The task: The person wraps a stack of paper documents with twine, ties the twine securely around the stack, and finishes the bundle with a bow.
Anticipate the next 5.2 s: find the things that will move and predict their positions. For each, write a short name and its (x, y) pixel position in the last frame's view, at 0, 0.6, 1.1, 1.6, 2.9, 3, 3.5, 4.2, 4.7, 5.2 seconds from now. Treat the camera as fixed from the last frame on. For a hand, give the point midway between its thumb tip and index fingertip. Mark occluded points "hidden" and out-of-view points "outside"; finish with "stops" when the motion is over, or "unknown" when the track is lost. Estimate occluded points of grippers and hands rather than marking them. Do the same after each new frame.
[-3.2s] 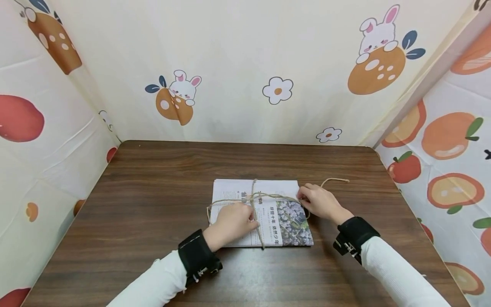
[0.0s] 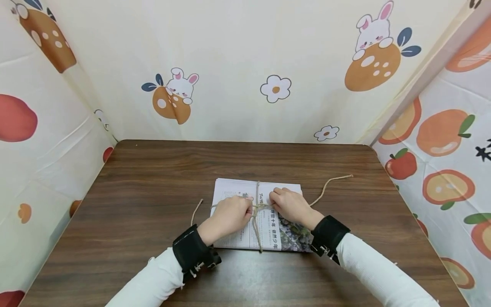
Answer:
left hand: (247, 216) (246, 217) (253, 209) (260, 199) (237, 202) (235, 202) (241, 199) (254, 199) stops
right hand: (274, 204) (275, 204) (275, 205) (277, 203) (308, 185) (309, 184) (307, 178) (296, 175) (282, 182) (261, 209)

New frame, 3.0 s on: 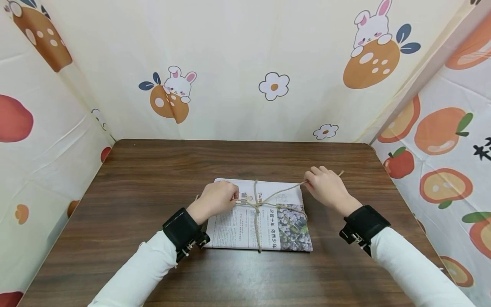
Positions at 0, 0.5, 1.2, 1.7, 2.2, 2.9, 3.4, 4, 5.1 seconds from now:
left hand: (233, 201) (239, 198) (253, 198) (255, 200) (254, 201) (253, 203) (260, 204) stops
right hand: (308, 183) (305, 177) (294, 174) (280, 181) (259, 208) (273, 205) (273, 206) (274, 209) (274, 202)

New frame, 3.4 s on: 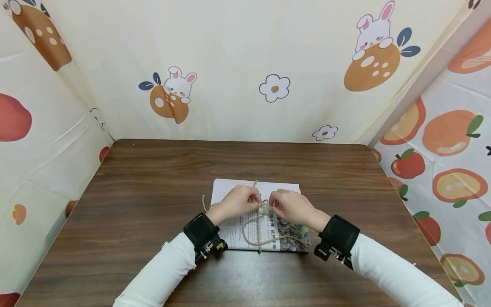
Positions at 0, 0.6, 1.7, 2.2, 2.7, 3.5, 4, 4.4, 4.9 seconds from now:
right hand: (273, 208) (273, 211) (273, 204) (267, 210) (263, 213) (263, 209) (258, 214) (265, 206) (269, 205)

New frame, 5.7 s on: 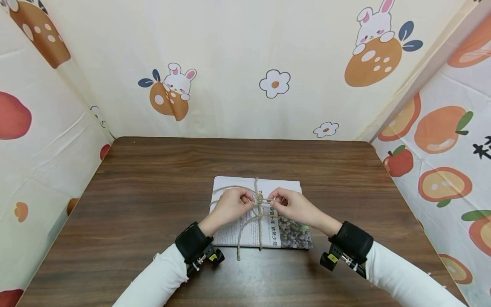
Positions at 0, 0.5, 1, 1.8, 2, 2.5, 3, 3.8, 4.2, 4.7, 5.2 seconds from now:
left hand: (253, 204) (260, 207) (259, 208) (251, 215) (250, 216) (246, 221) (243, 221) (231, 208) (227, 213) (212, 214) (197, 212)
right hand: (271, 203) (267, 208) (261, 219) (255, 186) (251, 185) (248, 189) (251, 187) (269, 179) (275, 180) (283, 180) (290, 182)

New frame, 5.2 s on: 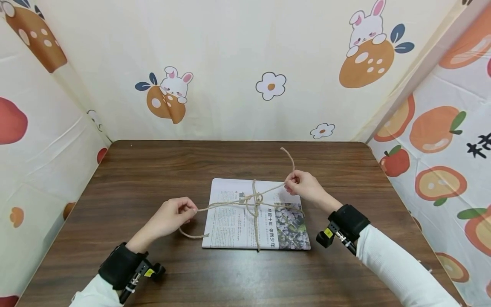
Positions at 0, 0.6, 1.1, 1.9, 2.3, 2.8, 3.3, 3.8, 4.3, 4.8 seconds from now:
left hand: (194, 214) (185, 216) (180, 220) (210, 210) (233, 206) (239, 209) (242, 211) (238, 215) (236, 220) (234, 222)
right hand: (287, 183) (296, 188) (304, 190) (286, 191) (269, 199) (264, 208) (263, 202) (266, 199) (276, 195) (279, 193)

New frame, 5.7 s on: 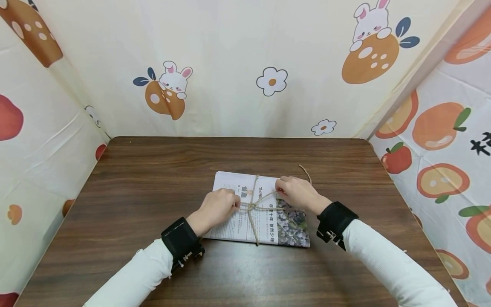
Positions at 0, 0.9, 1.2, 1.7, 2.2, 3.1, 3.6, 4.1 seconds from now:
left hand: (237, 209) (249, 197) (252, 199) (254, 203) (252, 203) (252, 196) (242, 182) (235, 184)
right hand: (279, 193) (285, 190) (282, 186) (257, 174) (248, 184) (255, 200) stops

